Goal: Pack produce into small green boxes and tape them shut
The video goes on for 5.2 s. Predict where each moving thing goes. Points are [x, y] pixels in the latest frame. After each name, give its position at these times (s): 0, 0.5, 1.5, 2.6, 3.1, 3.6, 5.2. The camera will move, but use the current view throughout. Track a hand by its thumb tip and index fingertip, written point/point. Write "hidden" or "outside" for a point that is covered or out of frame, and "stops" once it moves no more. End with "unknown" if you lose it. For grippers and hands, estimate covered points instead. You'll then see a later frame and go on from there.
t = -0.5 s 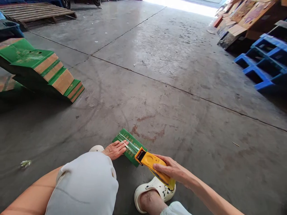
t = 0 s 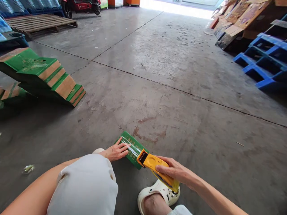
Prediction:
yellow tape dispenser: [157, 167] [158, 166] [159, 169] [159, 171] [161, 175] [188, 185] [182, 186]
small green box with gold print: [131, 149] [132, 149] [133, 149] [133, 149] [132, 152] [131, 154] [129, 157]
left hand: [125, 153]/[126, 153] [122, 153]/[124, 155] [122, 153]/[128, 141] [116, 154]/[130, 141] [130, 166]/[142, 148] [130, 168]/[141, 149] [136, 174]/[146, 154]
right hand: [155, 166]/[149, 159] [156, 163]/[149, 157] [161, 174]/[152, 157] [162, 177]/[153, 166] [164, 181]/[155, 165] [193, 194]/[177, 174] [181, 188]/[178, 183]

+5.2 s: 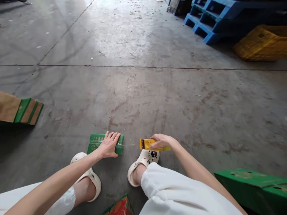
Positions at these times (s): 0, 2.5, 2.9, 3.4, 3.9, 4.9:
yellow tape dispenser: [153, 145] [135, 134] [146, 126] [141, 128] [142, 125] [131, 141]
small green box with gold print: [106, 145] [103, 146] [107, 141] [111, 144] [122, 142] [118, 141]
left hand: [117, 155]/[121, 135] [108, 154]/[117, 143] [110, 149]/[116, 138] [118, 154]/[124, 134] [130, 148]/[131, 132] [122, 133]/[121, 134]
right hand: [152, 147]/[152, 145] [129, 144]/[129, 142] [141, 130]/[143, 127] [139, 132]/[140, 128] [141, 126]/[140, 121] [133, 140]/[130, 133]

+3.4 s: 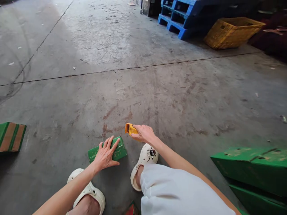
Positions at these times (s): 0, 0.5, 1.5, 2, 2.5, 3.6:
yellow tape dispenser: [134, 130] [133, 126] [125, 146] [129, 153] [127, 155] [128, 158]
small green box with gold print: [107, 152] [118, 148] [113, 148] [113, 148] [113, 148] [116, 150]
left hand: [116, 160]/[118, 139] [127, 151]/[125, 136] [115, 139]/[114, 140] [102, 136]/[101, 136] [104, 139]/[104, 140] [115, 141]/[115, 139]
right hand: [132, 134]/[133, 129] [132, 128]/[131, 123] [125, 144]/[123, 138] [130, 155]/[127, 145] [128, 156]/[125, 147] [129, 160]/[125, 151]

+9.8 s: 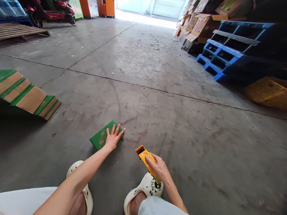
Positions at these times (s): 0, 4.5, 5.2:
yellow tape dispenser: [148, 162] [110, 149] [112, 144]
small green box with gold print: [106, 137] [78, 131] [78, 131]
left hand: [115, 142]/[124, 129] [118, 139]/[117, 139] [116, 135]/[118, 134]

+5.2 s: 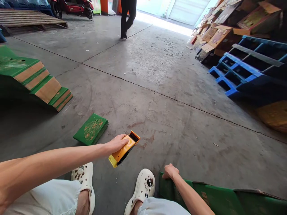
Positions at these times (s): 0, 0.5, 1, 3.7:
large green carton: [215, 200] [217, 209] [214, 197] [214, 197]
right hand: [165, 180]/[164, 174] [166, 181]/[163, 174] [138, 146]/[137, 154] unknown

